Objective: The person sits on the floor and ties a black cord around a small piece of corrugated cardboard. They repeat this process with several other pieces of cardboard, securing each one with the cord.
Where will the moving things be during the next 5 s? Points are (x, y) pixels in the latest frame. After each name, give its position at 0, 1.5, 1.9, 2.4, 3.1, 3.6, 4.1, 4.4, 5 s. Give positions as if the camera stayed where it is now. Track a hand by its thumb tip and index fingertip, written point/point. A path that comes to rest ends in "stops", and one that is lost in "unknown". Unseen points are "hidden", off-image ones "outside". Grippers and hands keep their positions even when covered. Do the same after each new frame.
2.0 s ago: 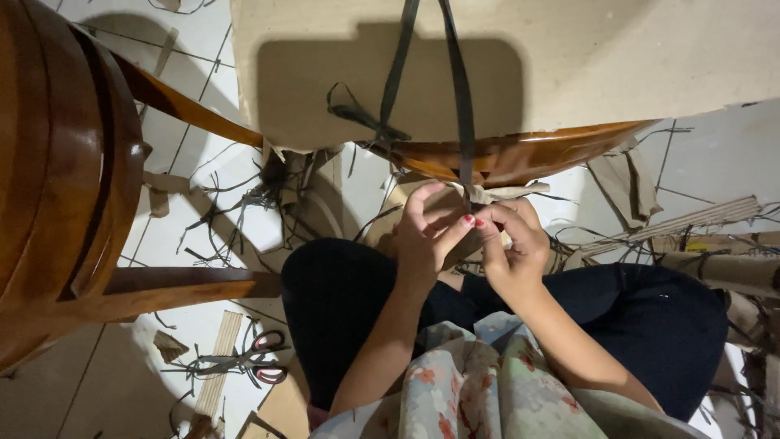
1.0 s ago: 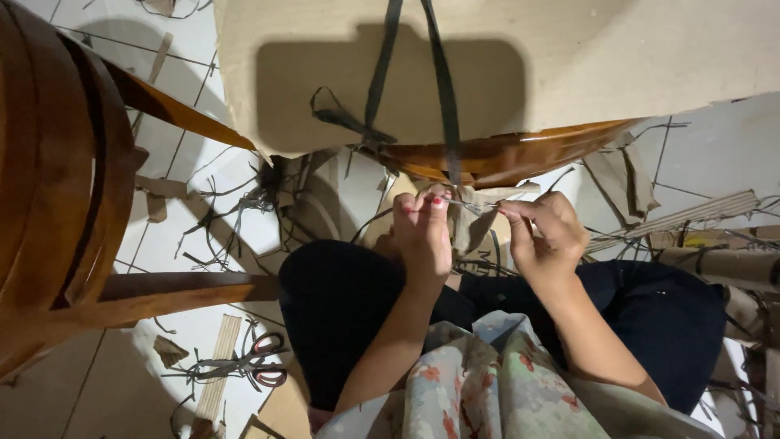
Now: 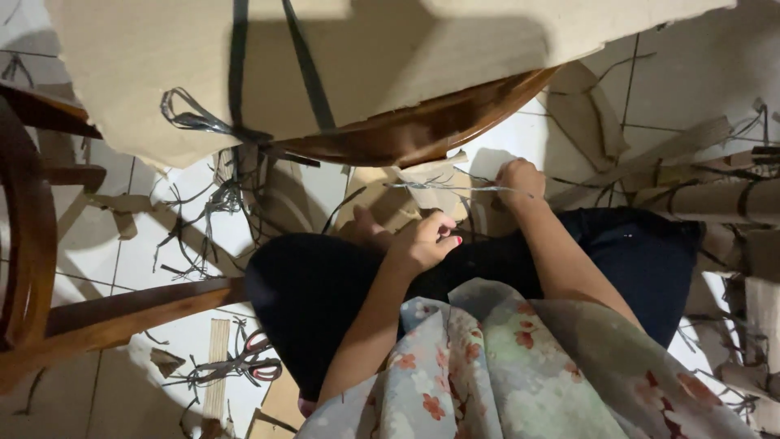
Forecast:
short black cord strip: hidden hidden hidden (507, 154) (517, 141) (468, 160) (464, 210) (448, 211) (424, 213)
left hand: (459, 242)/(449, 226) (457, 241)/(453, 230) (447, 238)/(443, 225) (417, 226)/(410, 218) (391, 177)/(378, 158) (397, 180)/(393, 188) (442, 242)/(433, 225) (428, 225)/(451, 204) (430, 220)/(426, 217)
right hand: (500, 178)/(500, 182) (493, 176)/(497, 177) (496, 173)/(494, 168) (550, 158)/(541, 154) (522, 129)/(520, 130) (486, 157)/(484, 158) (467, 191)/(467, 188) (450, 221)/(450, 221) (429, 224)/(426, 217)

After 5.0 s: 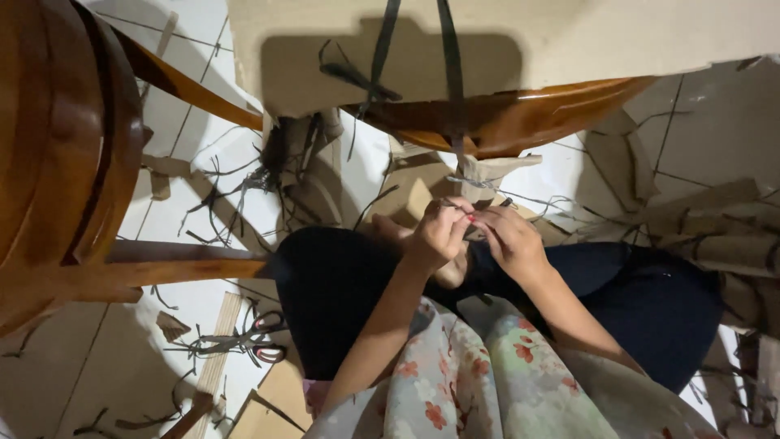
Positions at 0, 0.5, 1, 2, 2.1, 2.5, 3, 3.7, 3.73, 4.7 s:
short black cord strip: (469, 213) (466, 212) (450, 226) (449, 229) (448, 230) (455, 232) (464, 227) (459, 226) (458, 227) (459, 203)
left hand: (473, 221)/(471, 218) (471, 206)/(472, 202) (429, 194)/(427, 187) (419, 187)/(430, 190) (421, 177)/(433, 182) (418, 159)/(428, 159) (450, 196)/(447, 189) (460, 200)/(463, 201) (460, 202)/(462, 200) (454, 198)/(453, 202)
right hand: (472, 224)/(471, 218) (477, 228)/(467, 219) (462, 222)/(463, 221) (453, 225)/(462, 223) (450, 231)/(460, 231) (472, 222)/(480, 232) (470, 214)/(479, 223) (458, 238)/(467, 248) (455, 237)/(462, 246) (462, 217)/(458, 213)

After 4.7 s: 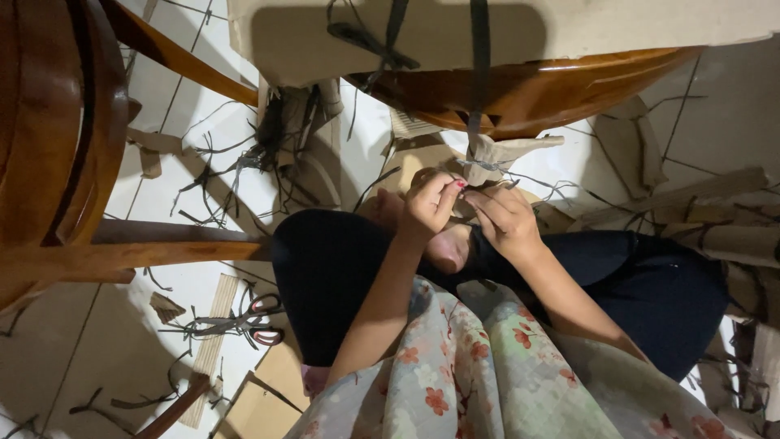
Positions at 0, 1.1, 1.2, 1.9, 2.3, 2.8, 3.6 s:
short black cord strip: (468, 188) (465, 189) (464, 190) (507, 206) stops
short black cord strip: hidden hidden hidden hidden hidden (556, 222) (521, 239)
left hand: (461, 182)/(460, 186) (459, 192)/(443, 170) (458, 192)/(439, 172) (462, 210)/(461, 203) (480, 231)/(480, 220) (496, 232)/(501, 229) (514, 221)/(510, 210)
right hand: (469, 202)/(465, 198) (467, 198)/(467, 193) (467, 198)/(467, 195) (543, 213)/(545, 200) (497, 219)/(498, 213) (548, 189)/(541, 198) (548, 261)/(540, 257)

